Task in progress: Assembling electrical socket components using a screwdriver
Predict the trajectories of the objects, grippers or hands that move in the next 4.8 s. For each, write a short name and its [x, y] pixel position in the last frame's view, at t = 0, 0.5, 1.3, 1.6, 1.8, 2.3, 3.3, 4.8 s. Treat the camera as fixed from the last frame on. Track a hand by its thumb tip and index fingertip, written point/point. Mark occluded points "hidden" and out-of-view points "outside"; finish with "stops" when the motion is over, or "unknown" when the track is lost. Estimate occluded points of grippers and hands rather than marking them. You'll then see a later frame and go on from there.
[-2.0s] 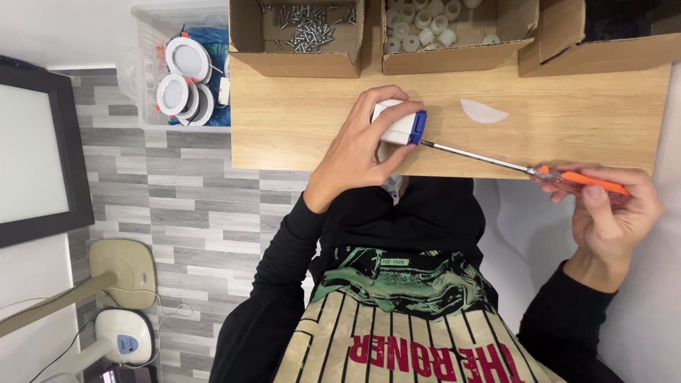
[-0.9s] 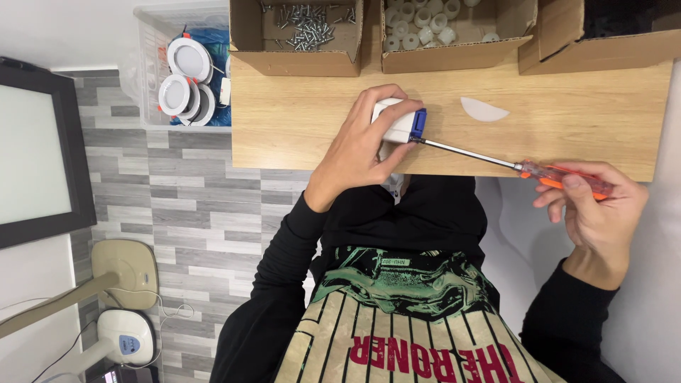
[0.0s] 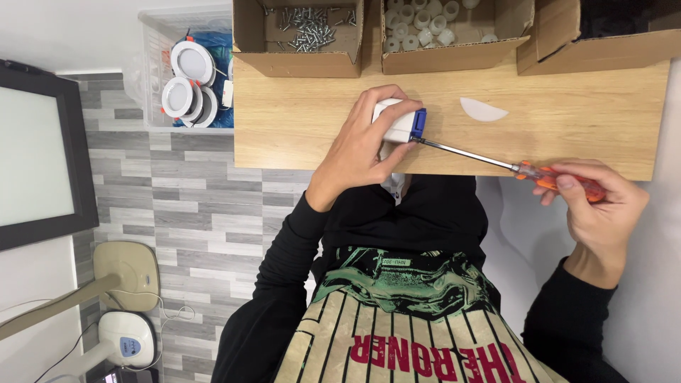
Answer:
orange-handled screwdriver: [515, 168] [516, 164] [518, 164] [519, 161] [517, 164] [519, 165] [525, 164] [530, 159]
right hand: [559, 172]/[556, 169] [574, 165]/[554, 161] [560, 168]/[562, 166] [554, 182]/[571, 155] [569, 163]/[562, 162] [577, 160]/[561, 159] [559, 180]/[576, 174] [560, 177]/[579, 174]

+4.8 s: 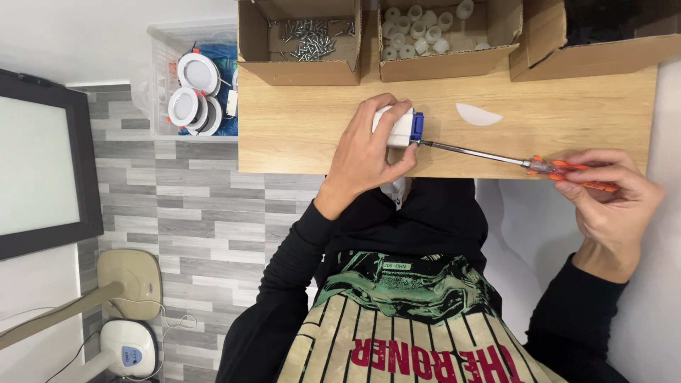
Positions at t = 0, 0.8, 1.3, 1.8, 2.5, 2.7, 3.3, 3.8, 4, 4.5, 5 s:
orange-handled screwdriver: [525, 163] [544, 147] [549, 150] [529, 160] [514, 162] stops
small silver screw: [416, 141] [334, 43] hidden hidden hidden hidden hidden hidden hidden hidden hidden
left hand: [414, 142]/[405, 105] [335, 50]/[325, 49] [420, 145]/[414, 105] [405, 147]/[407, 129] [417, 160]/[416, 128] [416, 158]/[415, 128] [414, 157]/[416, 126] [414, 157]/[416, 127] [414, 158]/[415, 128] [414, 158]/[415, 127] [414, 155]/[421, 121]
right hand: [555, 180]/[573, 177] [578, 178]/[596, 167] [612, 162]/[622, 157] [589, 169]/[600, 163] [585, 167]/[570, 159] [556, 174]/[568, 170] [558, 157]/[552, 161] [539, 174]/[554, 153] [554, 164]/[555, 166] [570, 157]/[554, 160] [548, 179]/[561, 157]

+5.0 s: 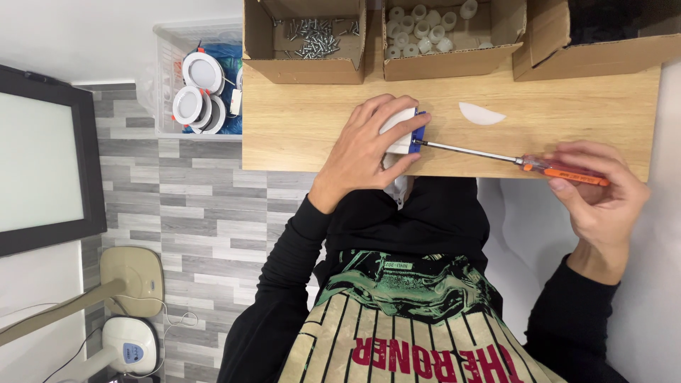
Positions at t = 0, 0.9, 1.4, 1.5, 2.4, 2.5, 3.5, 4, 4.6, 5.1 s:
orange-handled screwdriver: [517, 161] [519, 160] [521, 159] [522, 157] [524, 155] [524, 157] [548, 150] [551, 145] [533, 162] [525, 159]
small silver screw: [415, 141] [415, 140] [415, 141] [416, 141] [418, 140] [418, 141] [338, 44] hidden hidden hidden
left hand: [417, 153]/[425, 119] [409, 143]/[426, 117] [408, 144]/[425, 118] [408, 143]/[425, 119] [412, 141]/[426, 118] [411, 141]/[425, 119] [340, 46]/[326, 51] [425, 141]/[414, 107] [424, 147]/[419, 132] [420, 143]/[425, 131]
right hand: [551, 178]/[565, 157] [556, 167]/[567, 161] [567, 160]/[570, 155] [561, 165]/[574, 159] [558, 169]/[571, 149] [569, 158]/[565, 152] [605, 172]/[602, 153] [622, 160]/[618, 151] [604, 169]/[600, 164] [596, 166]/[592, 160]

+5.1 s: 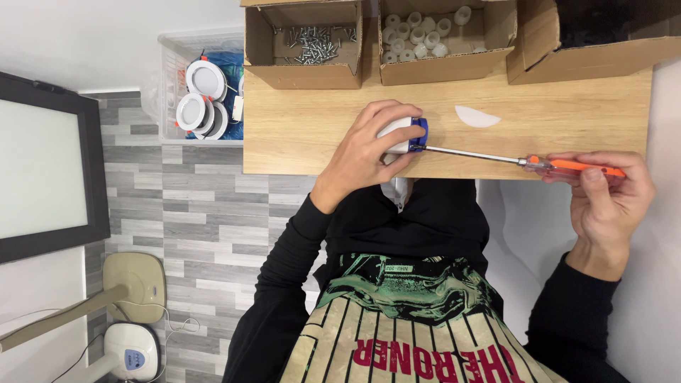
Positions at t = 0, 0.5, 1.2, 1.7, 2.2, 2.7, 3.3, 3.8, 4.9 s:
right hand: [591, 166]/[588, 161] [566, 160]/[558, 188] [546, 187]/[569, 164] [554, 176]/[575, 159] [555, 164]/[557, 160] [559, 167]/[559, 150] [554, 169]/[559, 151] [551, 172]/[573, 162] [545, 173]/[573, 159]

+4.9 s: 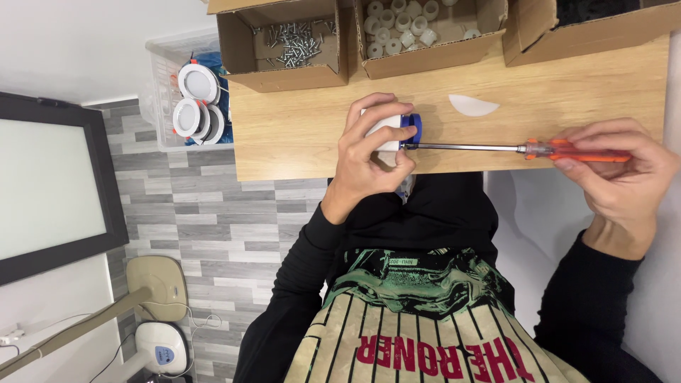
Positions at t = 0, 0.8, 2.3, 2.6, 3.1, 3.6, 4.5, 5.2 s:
orange-handled screwdriver: [520, 149] [523, 150] [551, 137] [549, 137] [540, 148] [528, 155] [520, 156] [518, 154]
left hand: [399, 148]/[414, 136] [399, 146]/[413, 134] [310, 52]/[296, 66] [407, 148]/[395, 103] [414, 161]/[398, 125] [411, 155]/[405, 134] [411, 154]/[413, 134] [410, 153]/[414, 134]
right hand: [551, 160]/[580, 144] [574, 143]/[576, 140] [590, 164]/[615, 149] [623, 149]/[622, 141] [617, 149]/[612, 143] [596, 156]/[594, 150] [558, 174]/[577, 161] [560, 165]/[578, 156]

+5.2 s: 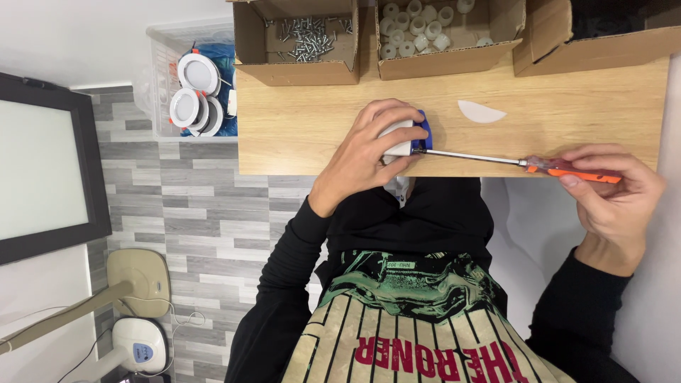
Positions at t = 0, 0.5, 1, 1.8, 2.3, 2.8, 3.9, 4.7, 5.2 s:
left hand: [420, 154]/[426, 135] [418, 154]/[423, 140] [413, 154]/[419, 141] [407, 157]/[417, 144] stops
right hand: [563, 174]/[580, 166] [566, 165]/[573, 160] [570, 155]/[567, 152] [562, 167]/[572, 158] [575, 150]/[568, 149] [560, 170]/[581, 143] [558, 170]/[581, 152] [553, 170]/[573, 168] [562, 171]/[587, 157]

